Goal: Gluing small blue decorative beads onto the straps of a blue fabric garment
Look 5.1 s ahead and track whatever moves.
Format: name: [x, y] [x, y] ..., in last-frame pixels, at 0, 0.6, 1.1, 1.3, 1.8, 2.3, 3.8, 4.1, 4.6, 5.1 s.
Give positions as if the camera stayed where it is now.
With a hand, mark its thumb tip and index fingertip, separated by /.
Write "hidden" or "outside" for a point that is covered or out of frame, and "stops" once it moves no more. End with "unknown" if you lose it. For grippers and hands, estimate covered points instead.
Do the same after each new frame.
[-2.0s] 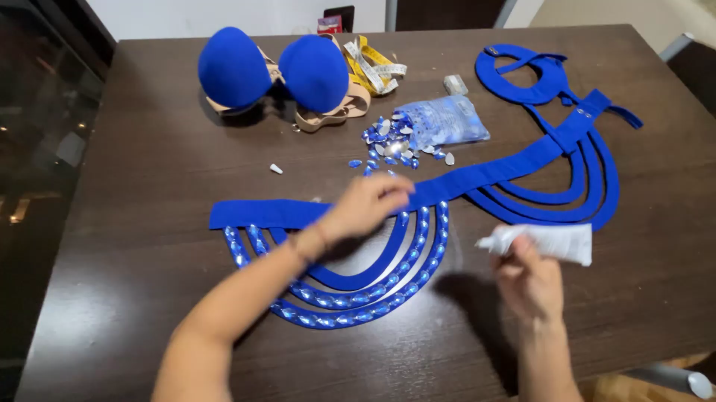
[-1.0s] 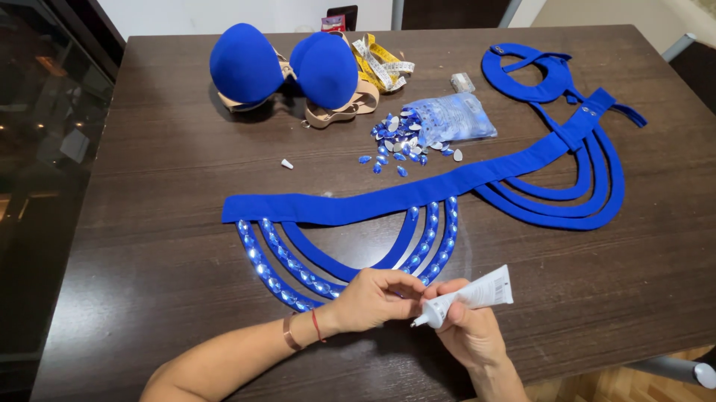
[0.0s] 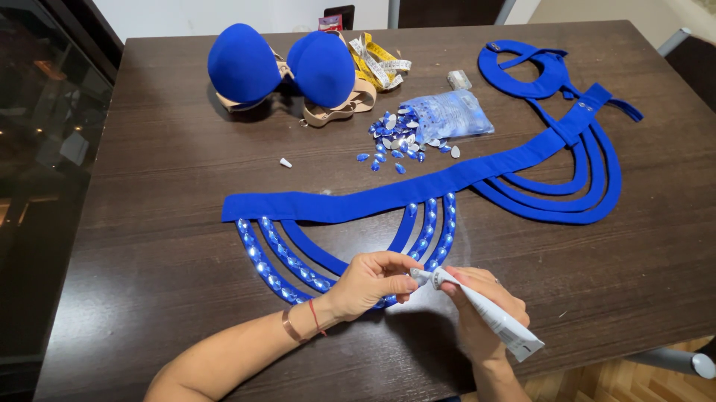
white B-7000 glue tube: [486, 312] [485, 315] [487, 317] [490, 314] [515, 305] [510, 252] [512, 244] stops
blue teardrop bead: [416, 274] [415, 272] [415, 271] [415, 272] [414, 269] [415, 274] [427, 250] [426, 245] [410, 226] [410, 221]
left hand: [414, 285]/[420, 270] [415, 283]/[419, 268] [414, 282]/[419, 268] [414, 282]/[418, 266] [411, 278]/[416, 263] [414, 277]/[418, 262] [428, 259]/[418, 244] [426, 252]/[419, 242] [412, 231]/[403, 226] [409, 228]/[399, 221]
right hand: [445, 285]/[451, 278] [442, 292]/[452, 283] [446, 290]/[452, 284] [448, 288]/[455, 282] [467, 278]/[471, 272] [499, 258]/[546, 222] [431, 254]/[429, 239] [431, 248]/[428, 235] [438, 205]/[438, 191] [440, 223]/[427, 213]

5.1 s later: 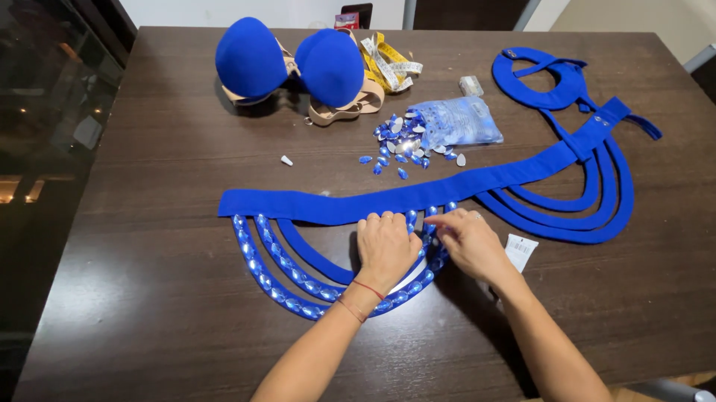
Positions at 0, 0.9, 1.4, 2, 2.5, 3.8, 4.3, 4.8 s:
left hand: [409, 236]/[399, 229] [405, 235]/[397, 228] [397, 243]/[395, 229] [399, 244]/[401, 228] [399, 246]/[406, 239] [397, 244]/[394, 246] stops
right hand: [441, 233]/[429, 222] [434, 246]/[410, 230] [454, 241]/[434, 227] [438, 237]/[413, 223] [433, 239]/[409, 226] [413, 218]/[415, 216] [409, 233]/[413, 231] [409, 226]/[413, 223]

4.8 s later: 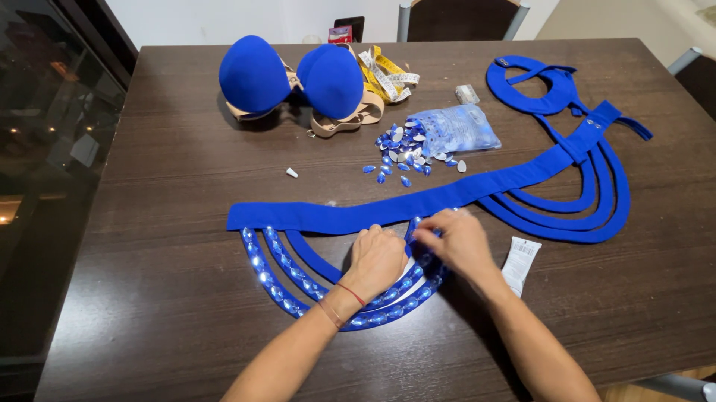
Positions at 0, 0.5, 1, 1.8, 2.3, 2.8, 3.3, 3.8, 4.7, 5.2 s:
white B-7000 glue tube: [518, 266] [516, 265] [506, 255] [539, 241] [538, 242] [517, 248] [477, 270] [493, 261] [489, 271] [483, 271]
blue teardrop bead: [369, 169] [369, 169] hidden hidden hidden [435, 254] [427, 265] [423, 268] [418, 273] [421, 276]
left hand: [401, 250]/[396, 254] [361, 183]/[360, 173] [366, 162]/[367, 162] [371, 160]/[373, 165] [371, 165]/[373, 168] [432, 260]/[435, 244] [422, 279]/[425, 260] [414, 273]/[417, 256] [420, 283]/[421, 266] [422, 286]/[424, 268]
right hand: [414, 232]/[417, 229] [485, 275]/[535, 242] [499, 268]/[524, 239] [528, 232]/[520, 232] [519, 237]/[519, 234] [507, 255]/[497, 238] [466, 276]/[455, 257] [490, 251]/[471, 244] [562, 250]/[495, 265] [555, 253]/[488, 269]

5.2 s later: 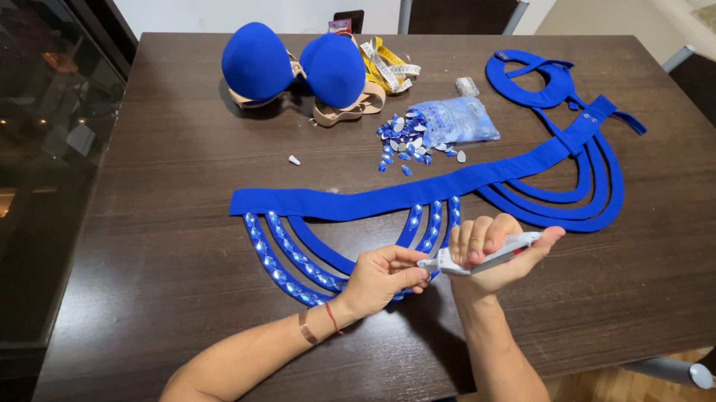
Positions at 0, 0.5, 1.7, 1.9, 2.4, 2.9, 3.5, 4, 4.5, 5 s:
white B-7000 glue tube: [488, 255] [491, 259] [495, 260] [505, 255] [502, 256] [503, 247] stops
blue teardrop bead: [424, 264] [422, 262] [423, 261] [424, 260] [418, 251] [425, 254] [427, 256] [456, 224] [410, 237] [410, 238]
left hand: [425, 273]/[426, 256] [424, 271]/[424, 254] [423, 271]/[423, 254] [423, 270]/[422, 253] [422, 261]/[417, 243] [425, 261]/[425, 252] [420, 259]/[422, 255] [380, 223]/[380, 215] [386, 245]/[383, 229] [377, 247]/[380, 239]
right hand: [557, 238]/[492, 254] [561, 240]/[494, 257] [568, 240]/[501, 258] [571, 237]/[510, 250] [489, 225]/[494, 225] [425, 261]/[443, 257] [420, 256]/[435, 253] [448, 222]/[468, 214] [406, 248]/[419, 235] [406, 247]/[416, 235]

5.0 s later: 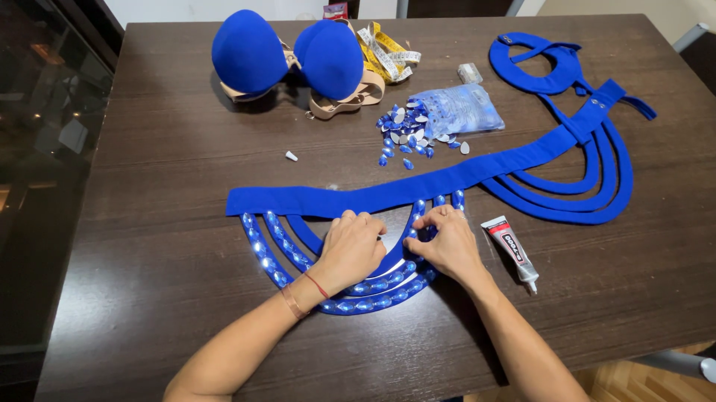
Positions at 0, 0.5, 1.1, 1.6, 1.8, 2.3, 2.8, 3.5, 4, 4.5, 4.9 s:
white B-7000 glue tube: [511, 252] [511, 252] [511, 252] [511, 252] [511, 252] [511, 252] [515, 245] [615, 203] [619, 209] [533, 202] [501, 205]
blue teardrop bead: hidden hidden hidden hidden hidden hidden hidden hidden hidden [457, 214] [435, 215]
left hand: [377, 243]/[380, 235] [401, 251]/[402, 235] [399, 248]/[401, 234] [390, 244]/[396, 232] [390, 245]/[396, 233] [380, 234]/[384, 218] [385, 161]/[375, 154] [389, 127]/[386, 121] [400, 130]/[400, 131] [456, 220]/[459, 205] [437, 226]/[436, 208]
right hand: [407, 243]/[417, 230] [418, 245]/[419, 238] [420, 249]/[417, 242] [423, 247]/[411, 237] [423, 248]/[411, 238] [475, 226]/[485, 204] [507, 257]/[519, 235] [572, 202]/[565, 203] [569, 201]/[551, 201] [500, 191]/[478, 190] [468, 187]/[455, 181]

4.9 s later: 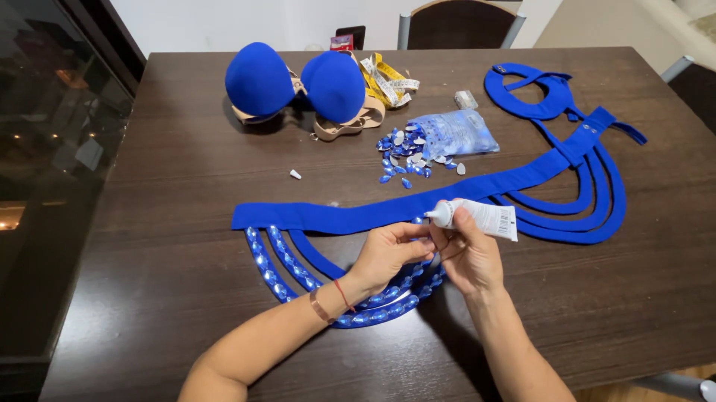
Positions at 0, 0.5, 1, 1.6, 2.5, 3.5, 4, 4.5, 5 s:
white B-7000 glue tube: [475, 218] [476, 228] [478, 233] [523, 227] [514, 240] [507, 248] [510, 252] [512, 256] [519, 257]
blue teardrop bead: [432, 233] hidden hidden [426, 245] [441, 267] [439, 265] stops
left hand: [433, 244]/[433, 226] [430, 248]/[418, 222] [437, 252]/[427, 233] [424, 250]/[415, 217] [437, 276]/[427, 245] [439, 276]/[426, 241] stops
right hand: [462, 207]/[450, 201] [449, 224]/[452, 212] [440, 229]/[449, 216] [487, 229]/[507, 218] [595, 274]/[514, 258] [591, 263]/[516, 266] [592, 264]/[517, 267] [595, 265]/[519, 270] [599, 265]/[521, 269]

